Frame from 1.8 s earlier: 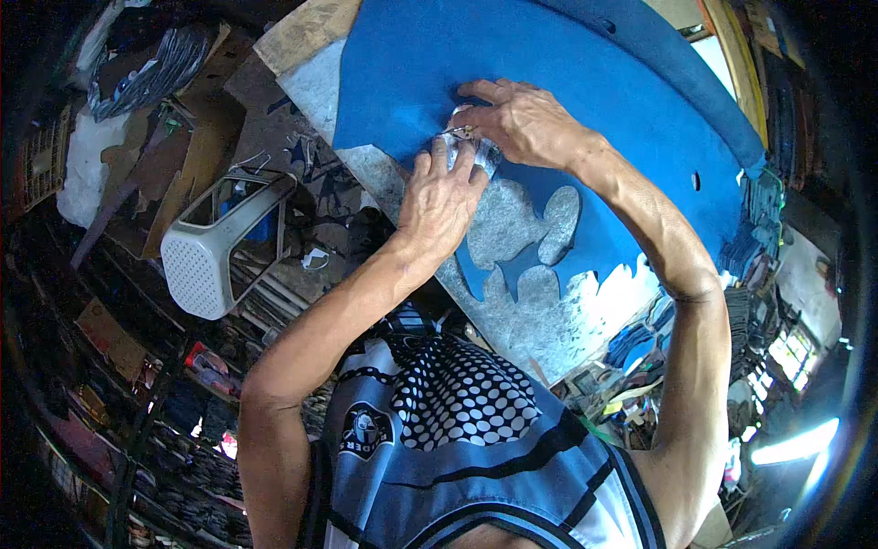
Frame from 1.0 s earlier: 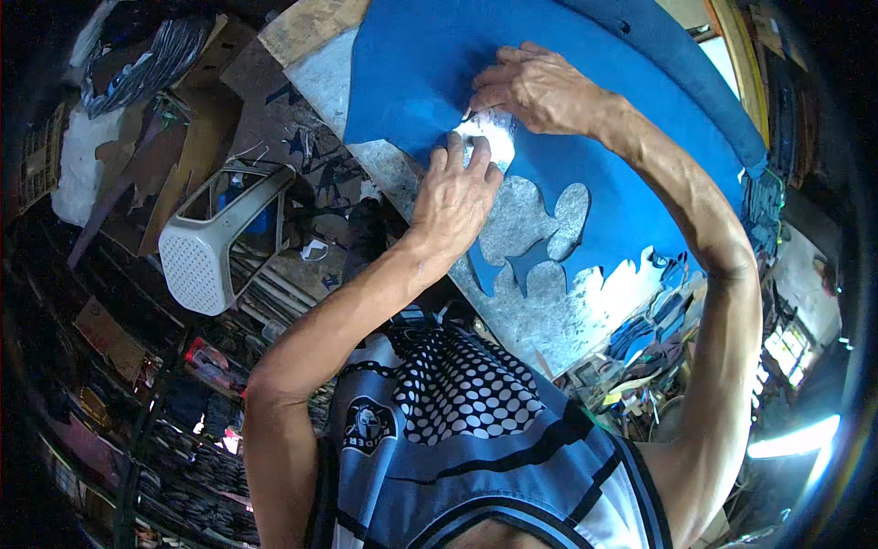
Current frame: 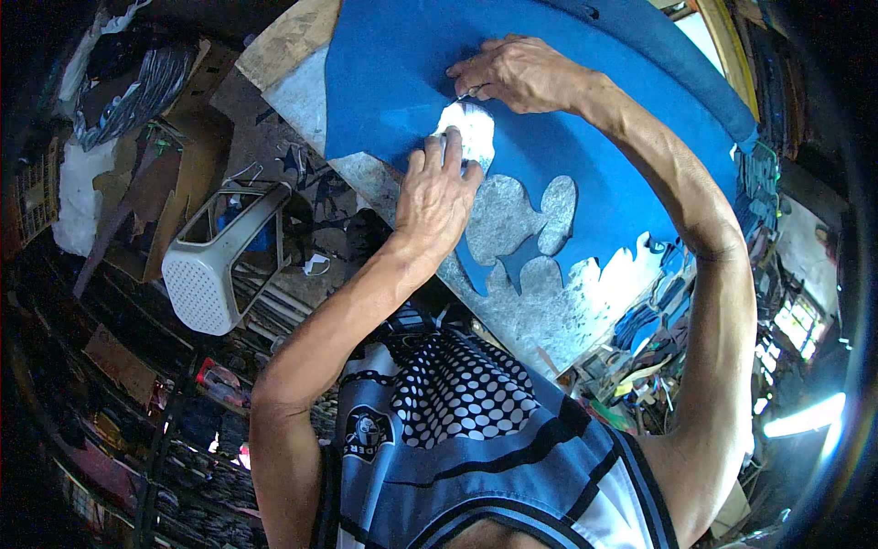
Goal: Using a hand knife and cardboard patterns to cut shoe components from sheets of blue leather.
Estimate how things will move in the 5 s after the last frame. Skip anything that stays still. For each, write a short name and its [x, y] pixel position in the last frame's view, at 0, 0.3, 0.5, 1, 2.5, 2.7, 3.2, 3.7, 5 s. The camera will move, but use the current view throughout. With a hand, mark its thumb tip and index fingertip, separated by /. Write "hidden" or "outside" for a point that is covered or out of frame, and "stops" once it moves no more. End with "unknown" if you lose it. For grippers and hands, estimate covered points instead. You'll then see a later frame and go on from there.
metal hand knife: [469, 93] [481, 90] [480, 96] [485, 103] [490, 151] [490, 156] [490, 163] [498, 161] [481, 210]
left hand: [460, 183]/[465, 165] [458, 184]/[466, 162] [456, 183]/[468, 157] [454, 174]/[469, 150] [450, 179]/[469, 146] [451, 179]/[470, 144] [449, 179]/[468, 144] [448, 174]/[467, 140] [443, 177]/[434, 129]
right hand: [482, 96]/[463, 88] [488, 97]/[469, 87] [492, 102]/[473, 92] [497, 109]/[478, 95] [493, 157]/[494, 142] [492, 165]/[493, 150] [497, 172]/[495, 155] [508, 169]/[501, 154] [495, 166]/[494, 172]

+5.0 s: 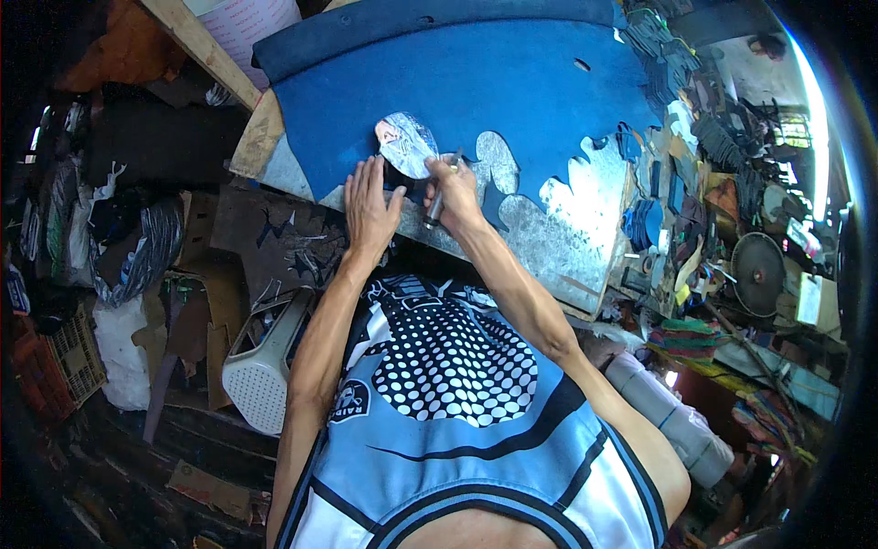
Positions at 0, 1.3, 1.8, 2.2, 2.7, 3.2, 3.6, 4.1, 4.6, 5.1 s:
white cardboard pattern: [407, 144] [462, 194] [457, 184] [535, 187] [491, 90] [427, 97] [429, 99] [432, 97] [520, 88] [479, 104]
metal hand knife: [439, 199] [490, 251] [478, 265] [539, 251] [528, 148] [481, 135] [481, 138] [481, 139] [543, 153] [533, 161]
oval blue leather piece: hidden [510, 121] [591, 220] stops
left hand: [400, 189]/[376, 157] [486, 107]/[484, 103] [575, 167]/[564, 159] [403, 96]/[400, 67] [489, 241]/[481, 200] [412, 168]/[398, 134] [444, 206]/[424, 167] [383, 135]/[354, 106] [433, 131]/[405, 95] [448, 226]/[441, 203]
right hand: [430, 159]/[434, 167] [478, 221]/[477, 222] [473, 223]/[469, 226] [536, 220]/[536, 220] [511, 117]/[512, 113] [453, 115]/[452, 117] [455, 114]/[454, 118] [459, 114]/[458, 116] [536, 117]/[537, 116] [512, 122]/[518, 123]

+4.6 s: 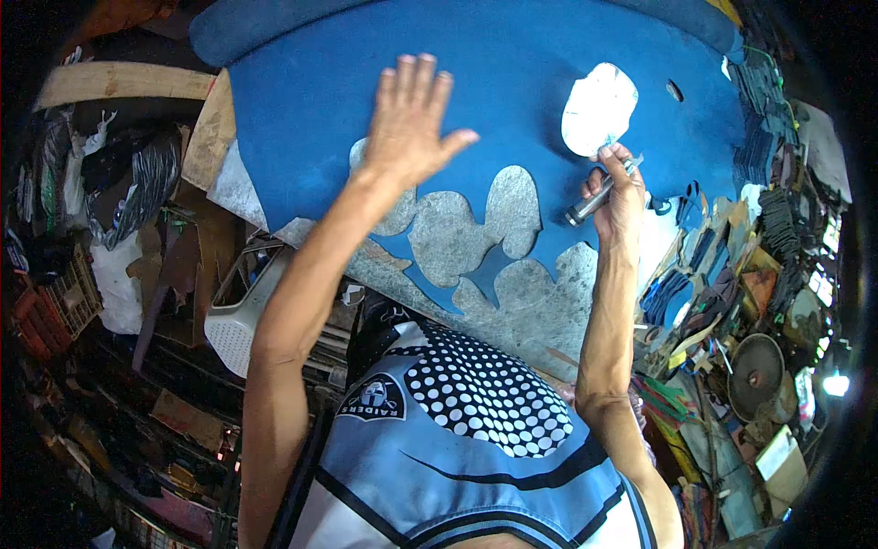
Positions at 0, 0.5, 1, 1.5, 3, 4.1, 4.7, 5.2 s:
white cardboard pattern: [599, 110] [540, 111] [540, 111] [540, 111] [540, 111] [540, 111] [540, 111] [528, 98]
metal hand knife: [599, 195] [585, 199] [401, 206] [330, 197] [483, 260] [551, 240] [565, 231] [560, 175]
jagged blue leather scrap: hidden hidden hidden [434, 277] [423, 269] [373, 305] hidden hidden
left hand: [472, 132]/[444, 73] [468, 258]/[465, 228] [369, 238]/[358, 225] [332, 202]/[317, 191] [378, 232]/[377, 205] [351, 324]/[330, 316] [333, 313]/[328, 311] [453, 128]/[432, 74]
right hand: [605, 150]/[606, 145] [575, 145]/[580, 143] [409, 216]/[397, 195] [351, 200]/[338, 188] [466, 268]/[472, 244] [553, 227]/[546, 217] [552, 226]/[559, 216] [504, 126]/[557, 88]

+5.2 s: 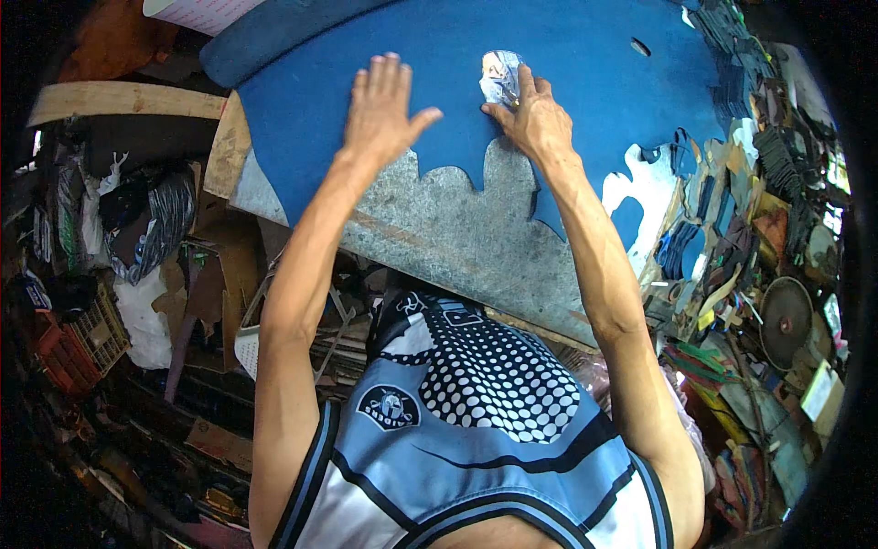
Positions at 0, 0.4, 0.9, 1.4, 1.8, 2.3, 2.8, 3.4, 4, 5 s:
white cardboard pattern: [501, 78] [520, 73] [555, 102] [559, 96] [562, 97] [559, 97] [564, 100] [550, 101] [661, 121] [587, 148]
metal hand knife: [545, 145] [530, 102] [583, 154] [588, 150] [590, 150] [587, 149] [590, 155] [579, 152] [640, 176] [601, 202]
large blue leather sheet: [460, 75] [460, 75] [460, 75] [460, 75] [460, 75] [460, 75] [460, 75] [460, 75] [460, 75] [516, 78]
left hand: [438, 118]/[410, 72] [444, 138]/[419, 87] [422, 129]/[405, 89] [283, 120]/[262, 95] [381, 223]/[345, 180] [291, 116]/[265, 97] [262, 158]/[249, 141] [422, 99]/[395, 59] [538, 220]/[533, 166] outside
right hand: [485, 109]/[528, 65] [524, 103]/[538, 77] [578, 116]/[574, 117] [583, 108]/[580, 111] [587, 107]/[583, 113] [583, 109]/[580, 114] [589, 112]/[585, 116] [576, 114]/[573, 114] [660, 147]/[659, 151] [602, 170]/[597, 169]

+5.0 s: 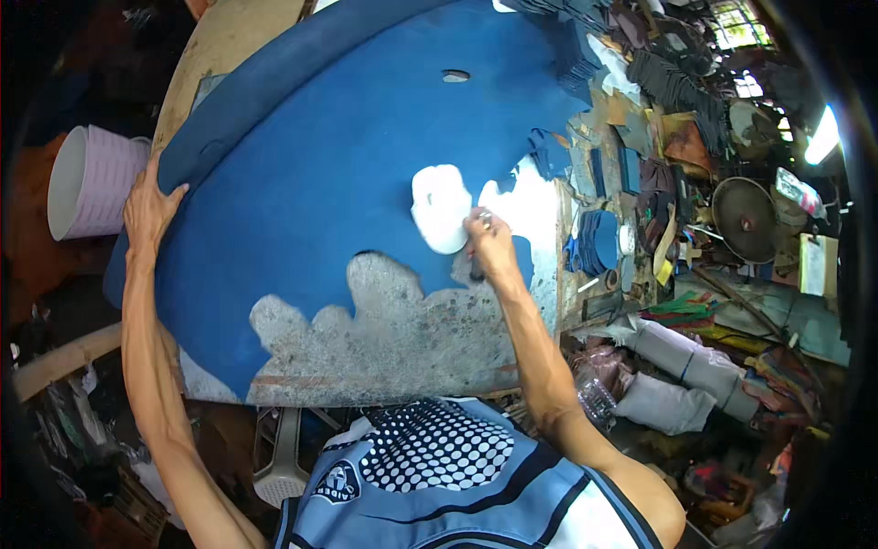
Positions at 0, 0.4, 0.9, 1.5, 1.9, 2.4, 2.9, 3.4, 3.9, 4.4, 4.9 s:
white cardboard pattern: [440, 209] [489, 184] [468, 180] [229, 325] [225, 333] [228, 337] [228, 337] [232, 331] [229, 329] [235, 315] [227, 307]
metal hand knife: [481, 247] [519, 233] [510, 246] [250, 303] [260, 304] [261, 308] [264, 316] [268, 308] [324, 265] [240, 350] [224, 344]
large blue leather sheet: [357, 172] [301, 219] [271, 256] stops
left hand: [180, 188]/[157, 150] [196, 223]/[165, 186] [258, 374]/[219, 360] [248, 361]/[197, 347] [242, 360]/[205, 346] [245, 365]/[209, 351] [246, 366]/[207, 355] [251, 360]/[216, 348] [244, 357]/[234, 347] [196, 281]/[226, 284] [198, 277]/[223, 288]
right hand: [467, 218]/[465, 217] [506, 200]/[508, 200] [486, 206]/[489, 199] [248, 323]/[234, 298] [246, 319]/[233, 298] [250, 327]/[236, 309] [257, 327]/[240, 307] [262, 323]/[247, 301] [302, 281]/[306, 255] [251, 361]/[240, 345] [237, 352]/[230, 338]

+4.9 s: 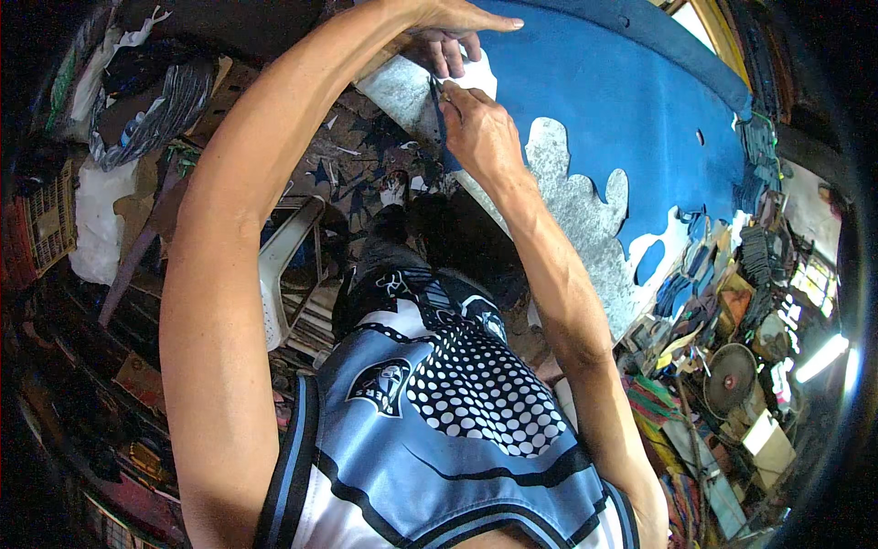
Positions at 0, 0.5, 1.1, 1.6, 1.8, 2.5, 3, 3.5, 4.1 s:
white cardboard pattern: [468, 71] [464, 177] [492, 204] [465, 90] [452, 91] [441, 86] [438, 87] [440, 86] [445, 81]
metal hand knife: [440, 91] [499, 272] [551, 230] [524, 121] [511, 107] [500, 89] [495, 91] [498, 90] [461, 123]
left hand: [516, 29]/[463, 57] [464, 206]/[472, 145] [442, 217]/[445, 204] [432, 136]/[404, 92] [438, 144]/[410, 91] [426, 134]/[406, 92] [427, 136]/[401, 90] [429, 136]/[422, 107] [423, 92]/[427, 71]
right hand: [450, 109]/[450, 92] [481, 252]/[476, 250] [538, 203]/[535, 193] [499, 104]/[498, 100] [484, 98]/[483, 94] [480, 96]/[474, 86] [481, 101]/[473, 90] [481, 98]/[475, 90] [474, 135]/[456, 108]

